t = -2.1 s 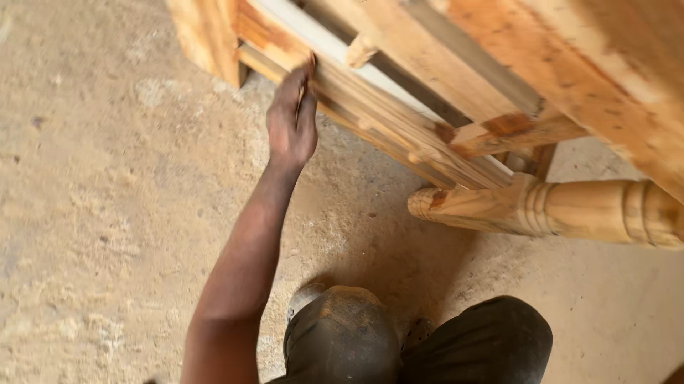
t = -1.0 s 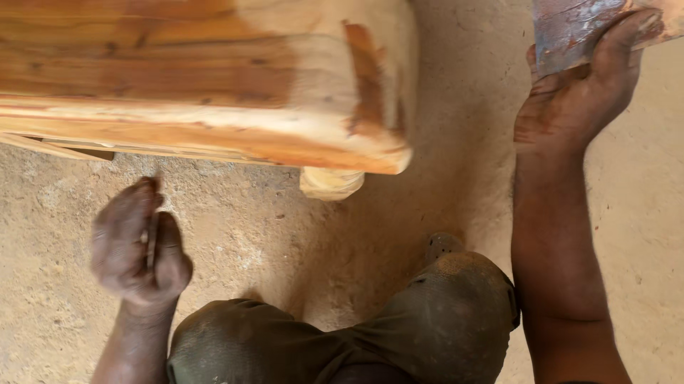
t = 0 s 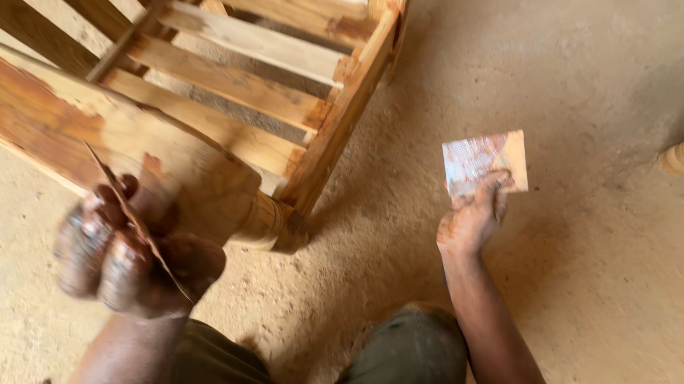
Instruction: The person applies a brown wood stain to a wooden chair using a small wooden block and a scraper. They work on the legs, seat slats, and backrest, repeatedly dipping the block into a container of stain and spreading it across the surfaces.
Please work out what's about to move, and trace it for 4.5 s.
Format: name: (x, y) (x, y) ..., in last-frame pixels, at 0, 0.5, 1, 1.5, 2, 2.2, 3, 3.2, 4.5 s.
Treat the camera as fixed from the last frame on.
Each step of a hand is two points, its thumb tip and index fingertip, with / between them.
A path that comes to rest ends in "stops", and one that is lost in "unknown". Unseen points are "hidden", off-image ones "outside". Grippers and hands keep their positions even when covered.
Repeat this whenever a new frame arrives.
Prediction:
dark metal scraper: (137, 222) (133, 270) (124, 267) (45, 307) outside outside (183, 226) (204, 228) (241, 235)
square plate smeared with brown filler: (485, 165) (416, 136) (436, 92) (384, 122) (28, 162) (57, 175) (262, 205) (274, 200) (280, 203)
wooden armchair with brown patches: (219, 96) (219, 96) (183, 74) (151, 78) (135, 88) (126, 90) (155, 115) stops
left hand: (160, 254)/(110, 252) (163, 293)/(115, 307) (135, 269)/(101, 258) (44, 321)/(21, 311) outside (3, 372)/outside (173, 243)/(186, 208) (208, 245)/(211, 212) (230, 222)/(238, 220)
right hand: (504, 174)/(490, 169) (428, 158)/(409, 136) (440, 127)/(422, 73) (388, 160)/(394, 89) (33, 195)/(37, 181) (69, 200)/(73, 215) (273, 205)/(264, 205) (283, 200)/(274, 199) (282, 206)/(281, 217)

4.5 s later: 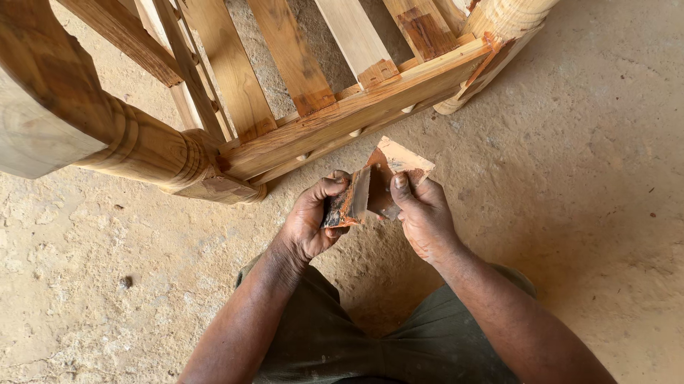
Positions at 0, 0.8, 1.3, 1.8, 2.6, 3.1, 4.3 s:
dark metal scraper: (348, 198) (336, 159) (364, 175) (359, 181) outside outside outside
square plate smeared with brown filler: (397, 175) (400, 172) (400, 170) (457, 152) (604, 170) (606, 196) (569, 182)
left hand: (341, 182)/(347, 181) (335, 179)/(329, 148) (354, 205)/(375, 175) (367, 192)/(378, 173) outside outside outside
right hand: (400, 179)/(392, 189) (404, 179)/(393, 178) (402, 179)/(397, 178) (462, 170)/(442, 170) (616, 177)/(606, 163) (621, 204)/(609, 196) (578, 186)/(573, 175)

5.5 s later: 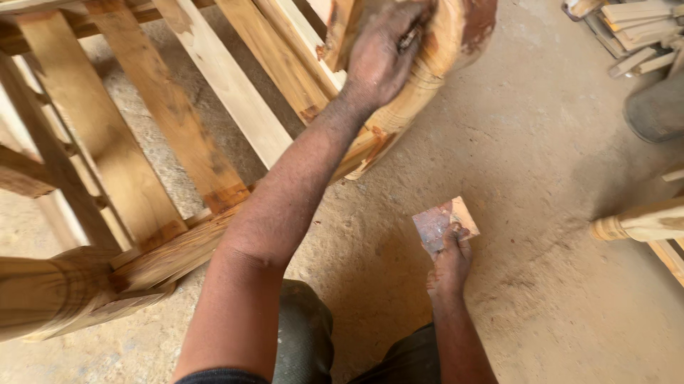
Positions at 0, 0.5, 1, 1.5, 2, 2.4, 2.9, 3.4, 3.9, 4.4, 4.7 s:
dark metal scraper: (409, 34) (356, 148) (328, 181) (308, 183) (303, 199) (288, 125) (319, 79) (319, 75) (334, 68) (322, 79) (338, 64)
square plate smeared with brown filler: (446, 226) (446, 203) (442, 205) (429, 200) (420, 215) (491, 171) (517, 103) (547, 27) (547, 26) (545, 30) (550, 23)
left hand: (421, 36)/(430, 10) (364, 151)/(369, 133) (337, 188)/(339, 168) (321, 185)/(323, 167) (311, 197)/(313, 178) (281, 115)/(287, 116) (311, 62)/(317, 65) (310, 65)/(320, 67) (338, 72)/(339, 61) (325, 82)/(333, 80) (331, 58)/(336, 67)
right hand: (454, 226)/(450, 219) (450, 206)/(447, 197) (449, 203)/(443, 198) (432, 200)/(426, 192) (427, 212)/(423, 206) (490, 173)/(490, 166) outside (561, 27)/(551, 18) (563, 33)/(548, 26) (567, 35)/(547, 28) (574, 30)/(549, 25)

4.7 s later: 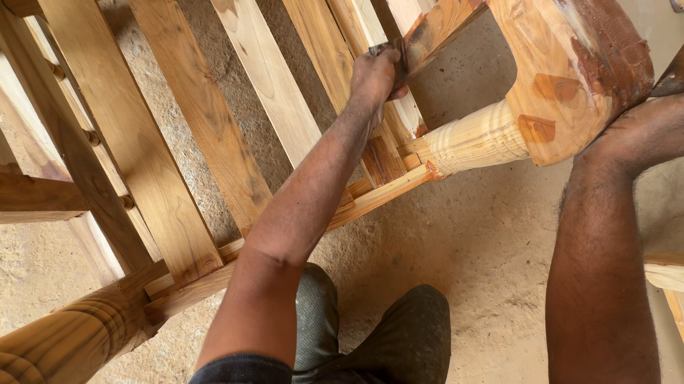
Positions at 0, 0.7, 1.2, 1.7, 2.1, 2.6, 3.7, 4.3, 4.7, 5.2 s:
dark metal scraper: (395, 62) (367, 65) (399, 48) (407, 73) (341, 151) (235, 258) outside outside outside hidden
square plate smeared with brown filler: (672, 75) (683, 64) outside (681, 62) hidden hidden hidden outside outside outside
left hand: (390, 55)/(392, 62) (366, 51)/(371, 54) (387, 43)/(397, 48) (405, 77)/(417, 59) (348, 156)/(357, 135) (244, 274)/(229, 242) outside outside unknown
right hand: outside/(667, 72) outside/(673, 42) outside outside/(680, 43) (667, 53)/(619, 27) (630, 47)/(588, 28) (636, 277)/(603, 284) outside outside outside

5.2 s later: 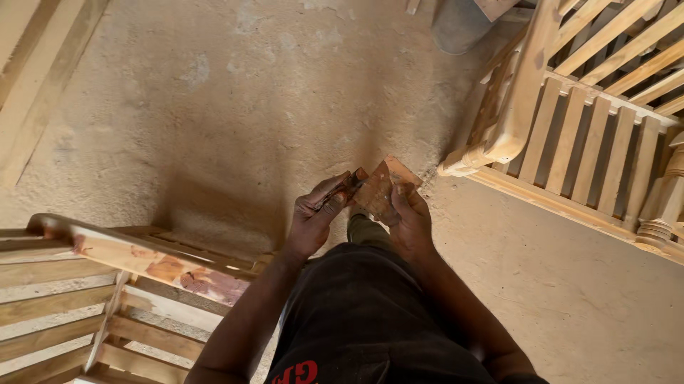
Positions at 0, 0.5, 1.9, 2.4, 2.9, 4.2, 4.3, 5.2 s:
dark metal scraper: (351, 183) (406, 61) outside (471, 1) outside (504, 81) (504, 101) (387, 297)
square plate smeared with brown filler: (386, 189) (441, 83) hidden hidden hidden (454, 99) (446, 118) (283, 278)
left hand: (343, 196)/(350, 174) (398, 76)/(417, 52) outside (473, 7)/(480, 1) outside/(472, 3) (505, 63)/(509, 75) (499, 88)/(507, 101) (388, 299)/(374, 302)
right hand: (400, 188)/(392, 182) (455, 82)/(443, 86) unknown

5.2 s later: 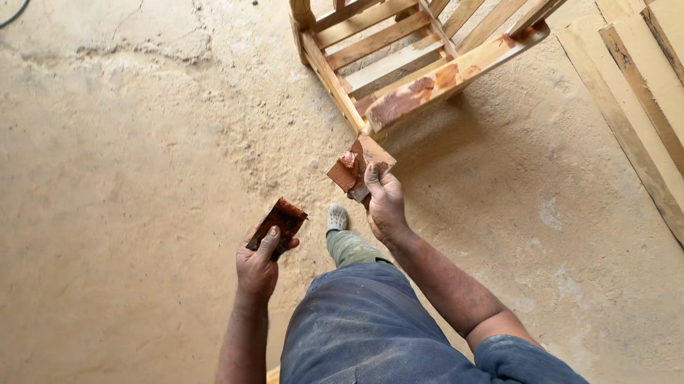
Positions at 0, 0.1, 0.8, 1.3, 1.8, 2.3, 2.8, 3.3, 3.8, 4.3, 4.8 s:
dark metal scraper: (277, 227) (274, 204) (210, 21) outside outside outside outside outside outside outside outside
square plate smeared with brown filler: (361, 167) (358, 146) (317, 13) outside outside outside outside outside outside stops
left hand: (276, 228)/(282, 214) (269, 207)/(277, 194) (199, 15)/(218, 18) outside outside outside outside outside outside outside outside
right hand: (373, 166)/(360, 161) (369, 140)/(358, 137) (326, 10)/(319, 11) outside outside outside outside outside outside stops

